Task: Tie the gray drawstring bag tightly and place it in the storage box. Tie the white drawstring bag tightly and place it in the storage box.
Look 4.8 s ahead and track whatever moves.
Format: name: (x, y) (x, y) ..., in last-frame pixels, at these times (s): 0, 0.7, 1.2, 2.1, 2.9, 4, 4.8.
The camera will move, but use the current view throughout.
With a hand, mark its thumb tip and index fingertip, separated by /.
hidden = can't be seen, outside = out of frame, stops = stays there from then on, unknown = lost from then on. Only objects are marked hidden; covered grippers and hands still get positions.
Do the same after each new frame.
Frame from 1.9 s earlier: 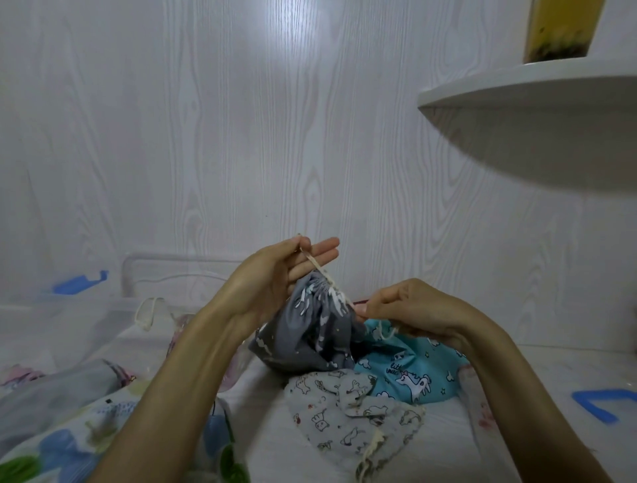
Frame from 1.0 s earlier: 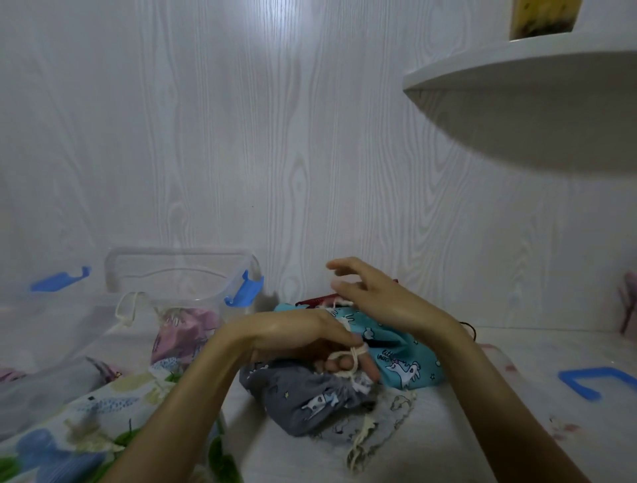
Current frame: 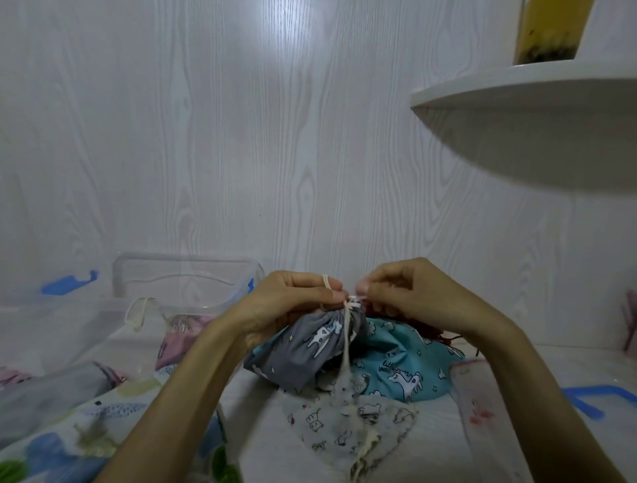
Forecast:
gray unicorn-print drawstring bag: (304, 349) (315, 342) (312, 337) (315, 383) (303, 263) (160, 327) (156, 324)
teal unicorn-print drawstring bag: (398, 362) (398, 362) (398, 362) (398, 362) (398, 362) (398, 362) (372, 382)
left hand: (341, 304)/(347, 294) (349, 278)/(339, 277) (330, 278)/(321, 281) (316, 421)/(309, 376) (260, 373)/(285, 348) (139, 315)/(153, 313) (335, 407)/(356, 367)
right hand: (356, 284)/(351, 295) (348, 290)/(336, 298) (369, 298)/(367, 305) (330, 377)/(337, 377) (320, 151)/(314, 133) (219, 281)/(208, 296) (422, 393)/(401, 346)

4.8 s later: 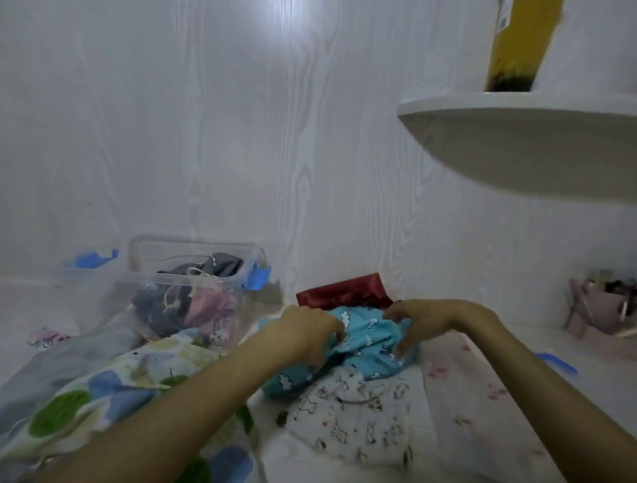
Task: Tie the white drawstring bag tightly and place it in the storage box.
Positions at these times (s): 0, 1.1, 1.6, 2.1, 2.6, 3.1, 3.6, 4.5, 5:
white cat-print drawstring bag: (350, 416) (321, 379) (307, 363) (301, 361) (309, 363) (302, 370) (301, 362) (332, 335) (333, 334)
teal unicorn-print drawstring bag: (353, 344) (368, 313) stops
left hand: (323, 362)/(342, 333) (316, 359)/(297, 361) (288, 360)/(296, 371) (239, 339)/(234, 350) (320, 379)/(318, 365) (283, 370)/(282, 363) (270, 351)/(265, 351) (330, 249)/(332, 242) (346, 276)/(348, 282)
right hand: (392, 353)/(379, 319) (341, 378)/(328, 361) (342, 380)/(344, 359) (399, 360)/(395, 350) (332, 403)/(337, 384) (332, 382)/(336, 386) (343, 361)/(343, 353) (321, 269)/(321, 281) (330, 253)/(322, 257)

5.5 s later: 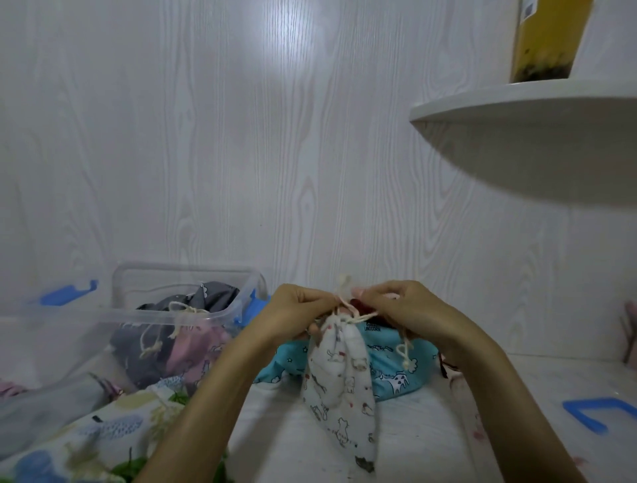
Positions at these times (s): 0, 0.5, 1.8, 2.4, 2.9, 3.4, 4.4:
white cat-print drawstring bag: (340, 386) (344, 361) (343, 417) (355, 390) (345, 390) (341, 382) (336, 379)
left hand: (340, 294)/(346, 306) (317, 296)/(323, 290) (358, 327)/(355, 354) (351, 303)/(361, 305) (349, 318)/(352, 310) (344, 305)/(342, 296) (342, 304)/(343, 306)
right hand: (348, 286)/(351, 299) (344, 289)/(337, 308) (371, 350)/(351, 329) (360, 305)/(360, 327) (347, 318)/(335, 314) (349, 307)/(340, 313) (354, 299)/(356, 306)

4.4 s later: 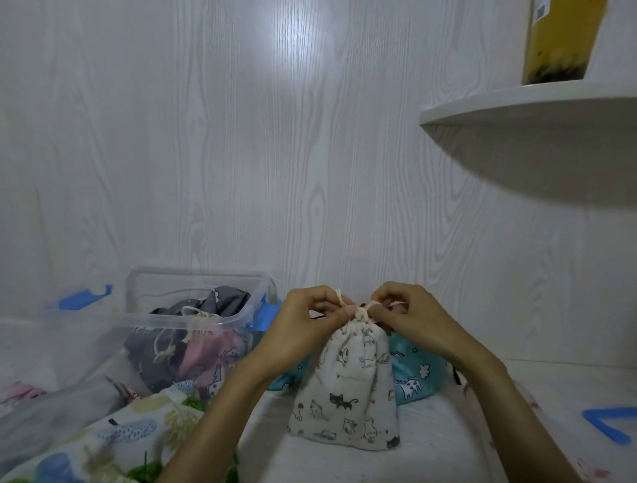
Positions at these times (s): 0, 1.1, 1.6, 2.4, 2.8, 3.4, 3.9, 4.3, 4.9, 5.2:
white cat-print drawstring bag: (348, 384) (351, 350) (342, 360) (362, 388) (361, 397) (375, 380) (361, 403) (348, 366) (368, 351) (342, 370)
left hand: (354, 309)/(355, 311) (336, 282)/(344, 283) (327, 282)/(340, 282) (375, 314)/(360, 344) (368, 312)/(374, 327) (375, 320)/(369, 314) (345, 308)/(346, 291) (360, 290)/(350, 284) (337, 276)/(346, 285) (328, 290)/(334, 305)
right hand: (366, 304)/(368, 311) (383, 286)/(379, 292) (373, 297)/(377, 299) (364, 292)/(343, 300) (393, 298)/(386, 321) (365, 308)/(350, 302) (352, 311)/(347, 313) (361, 294)/(348, 290) (383, 274)/(375, 276) (372, 305)/(364, 307)

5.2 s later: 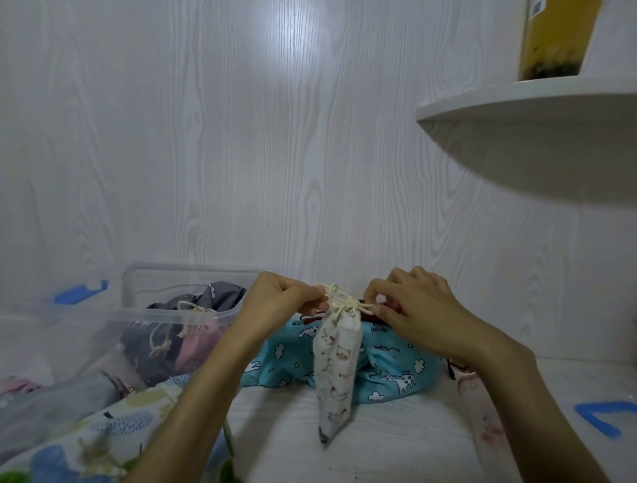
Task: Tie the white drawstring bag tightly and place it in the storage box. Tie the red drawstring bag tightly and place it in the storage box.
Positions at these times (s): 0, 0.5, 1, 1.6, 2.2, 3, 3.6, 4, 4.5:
white cat-print drawstring bag: (336, 364) (333, 346) (223, 283) (215, 293) (206, 303) stops
red satin drawstring bag: (370, 318) (370, 318) (370, 318) (370, 318) (376, 316) (373, 394) (375, 392) (372, 388) (387, 378)
teal unicorn-print drawstring bag: (376, 362) (376, 362) (376, 362) (376, 362) (367, 366) (289, 378) stops
left hand: (323, 285)/(329, 300) (346, 341)/(342, 323) (212, 290)/(216, 270) (259, 257)/(266, 262) (360, 334)/(349, 354) (300, 430)/(314, 378) (307, 418)/(310, 388) (290, 406)/(291, 403) (272, 361)/(278, 383)
right hand: (367, 300)/(359, 302) (367, 274)/(356, 284) (258, 286)/(247, 261) (326, 306)/(312, 299) (400, 316)/(402, 323) (437, 433)/(402, 390) (498, 426)/(484, 410) (438, 402)/(442, 407) (527, 356)/(542, 378)

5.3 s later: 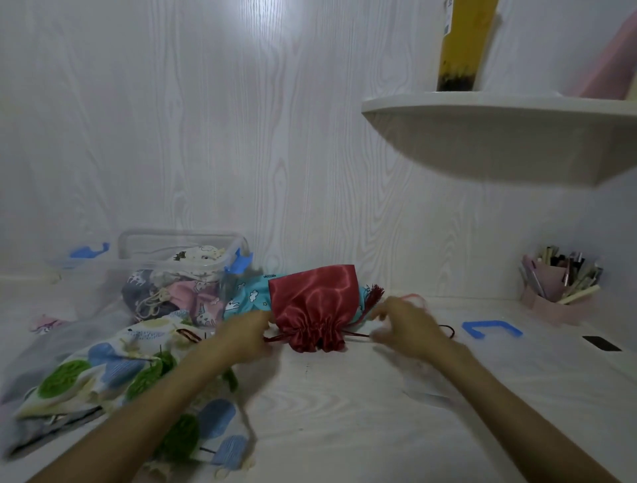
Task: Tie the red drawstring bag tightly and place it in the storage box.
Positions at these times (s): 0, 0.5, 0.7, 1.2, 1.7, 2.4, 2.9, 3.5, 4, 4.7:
red satin drawstring bag: (315, 306) (315, 301) (314, 294) (314, 310) (315, 313) (312, 308) (310, 311) (328, 307) (331, 306) (322, 293)
left hand: (271, 345)/(277, 318) (279, 306)/(282, 322) (275, 293)/(284, 302) (255, 326)/(259, 312) (286, 325)/(291, 346) (284, 326)/(286, 335) (295, 303)/(305, 312) (329, 312)/(327, 326) (342, 298)/(346, 318) (318, 275)/(333, 283)
right hand: (369, 331)/(364, 314) (350, 309)/(352, 328) (357, 297)/(355, 313) (363, 328)/(364, 343) (335, 347)/(334, 343) (302, 317)/(300, 296) (306, 337)/(299, 329) (327, 281)/(353, 296) (307, 241)/(317, 269) (316, 257)/(342, 286)

